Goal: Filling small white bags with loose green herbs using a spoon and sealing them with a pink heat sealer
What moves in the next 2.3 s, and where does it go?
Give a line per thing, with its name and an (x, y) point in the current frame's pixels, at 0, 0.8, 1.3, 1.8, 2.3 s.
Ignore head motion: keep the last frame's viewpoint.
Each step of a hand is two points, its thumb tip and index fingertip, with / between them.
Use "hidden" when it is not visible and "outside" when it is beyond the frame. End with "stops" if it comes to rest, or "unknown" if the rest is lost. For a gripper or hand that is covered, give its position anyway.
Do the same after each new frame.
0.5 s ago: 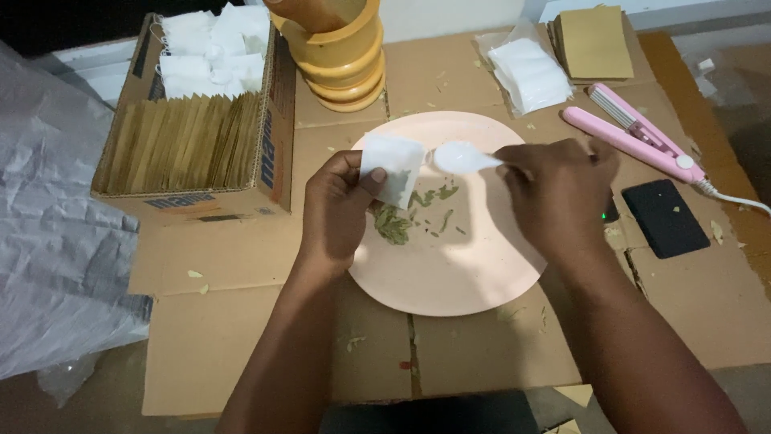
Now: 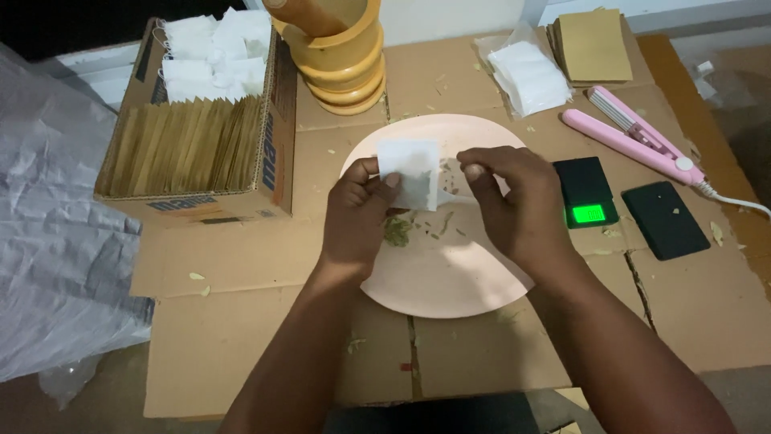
small white herb bag: (408, 175) (422, 182) (427, 189) (426, 189) (421, 194)
white plastic spoon: (474, 175) (471, 198) (471, 198) (471, 198) hidden
pink heat sealer: (634, 137) (623, 126) (626, 134) (613, 110) (479, 168)
left hand: (392, 175)/(399, 167) (408, 184)/(411, 175) (411, 191)/(414, 173) (408, 187)/(414, 175) (405, 184)/(416, 173)
right hand: (473, 162)/(453, 162) (611, 129)/(630, 109) (624, 160)/(646, 153) (613, 145)/(618, 102) (492, 197)/(489, 148)

